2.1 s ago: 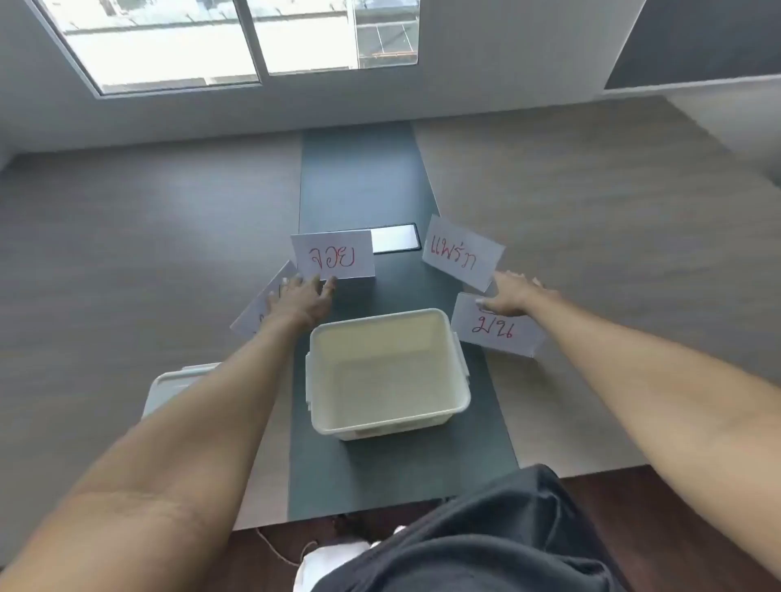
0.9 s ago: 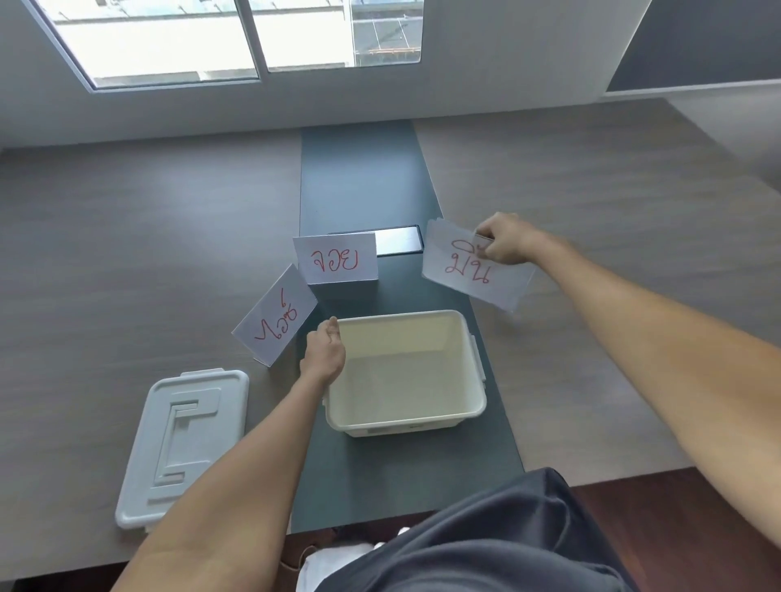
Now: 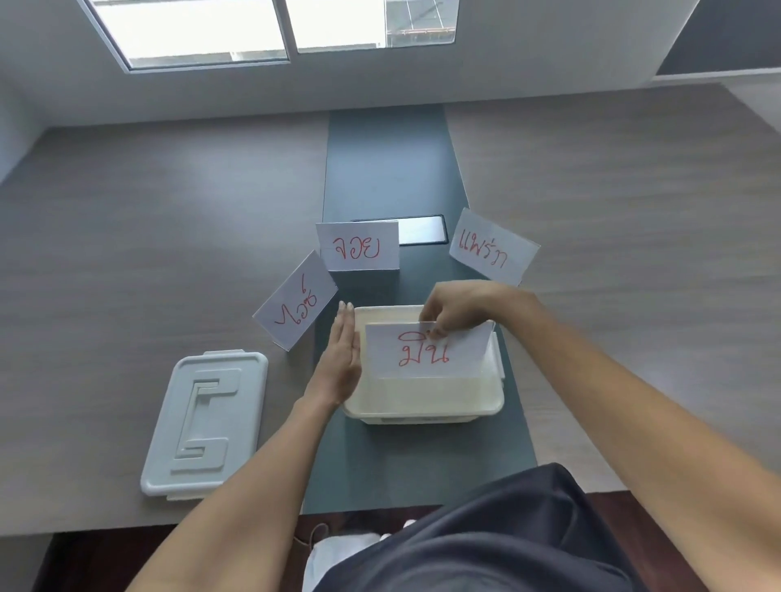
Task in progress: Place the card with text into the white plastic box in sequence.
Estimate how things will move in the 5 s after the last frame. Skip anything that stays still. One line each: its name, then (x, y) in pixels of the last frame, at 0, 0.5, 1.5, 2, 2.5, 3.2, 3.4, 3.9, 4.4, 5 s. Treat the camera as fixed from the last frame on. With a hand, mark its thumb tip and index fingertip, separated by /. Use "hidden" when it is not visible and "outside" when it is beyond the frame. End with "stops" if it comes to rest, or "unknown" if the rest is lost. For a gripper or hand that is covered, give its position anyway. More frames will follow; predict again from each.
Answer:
white card reading มิ้น: (427, 350) (412, 411) hidden hidden hidden hidden hidden hidden hidden hidden
white card reading แพรวา: (493, 249) (493, 249) (490, 237) (494, 247) (478, 196) (421, 334) (421, 366) (419, 391) (398, 387) (398, 387)
white plastic box: (423, 372) (421, 362) (426, 353) (425, 355) (425, 354) (425, 360) (423, 346) (422, 349) (408, 346) (387, 354)
left hand: (358, 333)/(349, 304) (351, 332)/(346, 303) (352, 328)/(346, 301) (348, 333)/(344, 303) (348, 330)/(344, 299) (356, 323)/(345, 295) (352, 323)/(343, 295) (351, 321)/(344, 295) (334, 327)/(324, 301) (310, 341)/(297, 317)
right hand: (433, 334)/(420, 336) (426, 402)/(424, 405) (506, 250)/(523, 220) (514, 262)/(514, 254) (512, 212)/(500, 199) (466, 315)/(450, 316) (459, 347)/(442, 346) (451, 382)/(445, 387) (391, 285)/(384, 293) (311, 273)/(291, 256)

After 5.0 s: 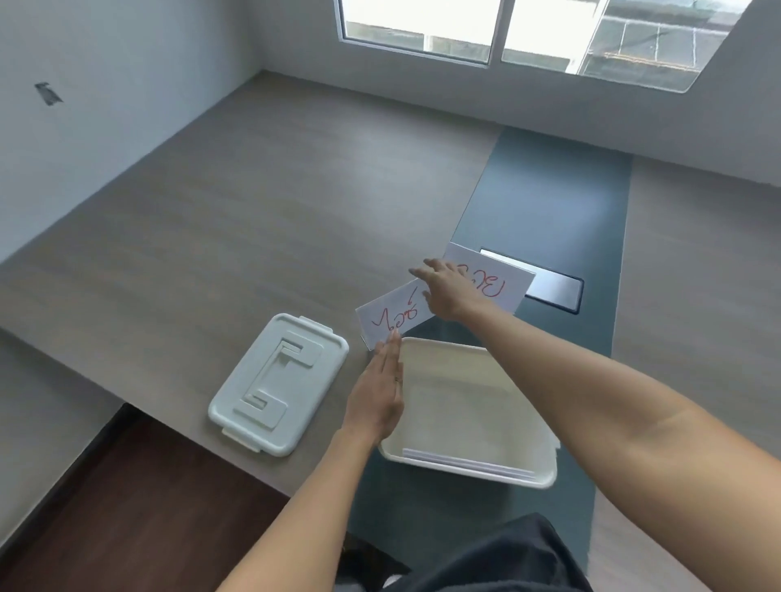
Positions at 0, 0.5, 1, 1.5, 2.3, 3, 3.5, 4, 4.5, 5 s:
white card reading ไอซ์: (394, 312) (409, 311) (471, 284) (487, 368) (458, 446) (464, 446) stops
white card reading จอย: (491, 281) (491, 281) (491, 281) (491, 281) (491, 281) (491, 281) (491, 281) (479, 288) (517, 262) (517, 269)
left hand: (398, 361)/(396, 331) (399, 364)/(398, 332) (400, 360)/(400, 327) (407, 348)/(410, 316) stops
right hand: (426, 292)/(414, 267) (438, 295)/(434, 295) (509, 273)/(505, 266) (530, 349)/(520, 344) (496, 462)/(486, 448) (511, 285)/(502, 280) (513, 273)/(522, 251) (521, 295)/(505, 287) (565, 272)/(546, 262) (588, 278)/(557, 268)

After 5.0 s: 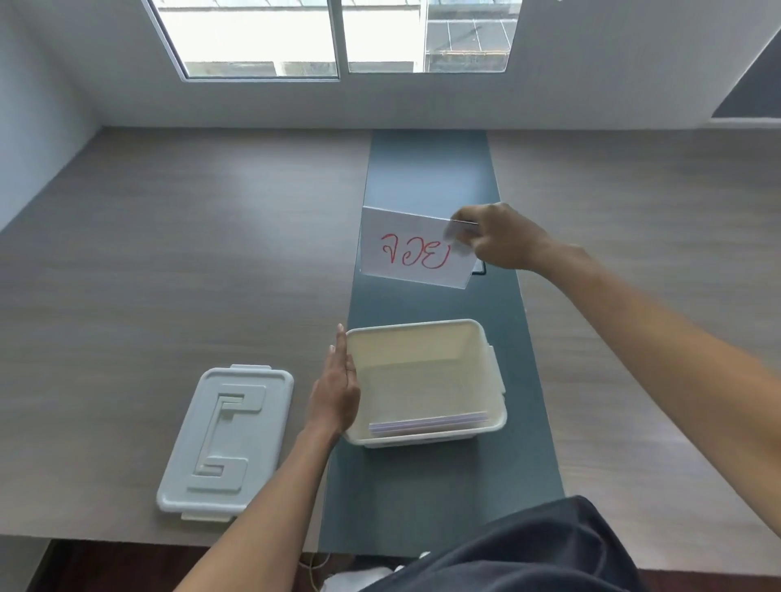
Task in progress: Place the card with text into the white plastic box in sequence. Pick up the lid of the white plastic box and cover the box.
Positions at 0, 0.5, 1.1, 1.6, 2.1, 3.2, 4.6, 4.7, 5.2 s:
white card reading จอย: (419, 248) (425, 351) (423, 420) (427, 410) stops
white plastic box: (423, 382) (426, 395) (423, 382) (419, 405) stops
white plastic lid with handle: (227, 441) (227, 441) (227, 441) (227, 441) (227, 441) (226, 442) (298, 321) (326, 317) (413, 333)
left hand: (349, 354)/(343, 324) (352, 351)/(341, 323) (349, 352)/(342, 324) (354, 343)/(343, 322) (247, 391)/(226, 373) (194, 510)/(205, 519) (213, 354)/(208, 347) (239, 343)/(238, 335) (332, 334)/(328, 331)
right hand: (476, 237)/(450, 237) (483, 322)/(454, 331) (451, 415)/(448, 422) (439, 335)/(429, 342) (345, 314)/(341, 295) (258, 398)/(259, 364) (356, 272)/(367, 287) (385, 275)/(395, 288) (482, 309)/(483, 313)

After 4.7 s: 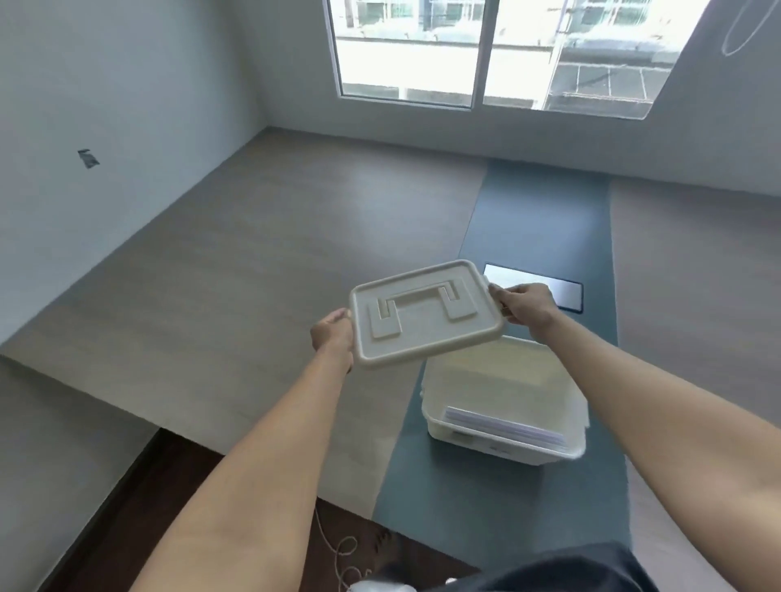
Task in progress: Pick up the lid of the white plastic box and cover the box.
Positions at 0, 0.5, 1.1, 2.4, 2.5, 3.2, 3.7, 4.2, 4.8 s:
white plastic box: (505, 400) (505, 400) (505, 400) (505, 400) (505, 400) (505, 400) (497, 423) (503, 414) (522, 384)
white plastic lid with handle: (426, 312) (505, 346) (506, 383) (506, 374) (507, 374) (505, 373) (507, 369) (514, 361) (531, 335)
left hand: (351, 315)/(350, 309) (428, 328)/(426, 325) (434, 350)/(429, 347) (434, 335)/(436, 356) (434, 336)/(444, 361) (432, 339)/(435, 355) (447, 350)/(450, 348) (452, 339)/(458, 338) (476, 314)/(475, 320)
right hand: (490, 287)/(494, 302) (582, 340)/(581, 344) (590, 388)/(596, 393) (581, 392)/(567, 395) (580, 388)/(564, 394) (584, 386)/(578, 383) (574, 377)/(571, 373) (578, 369)/(581, 361) (585, 326)/(586, 334)

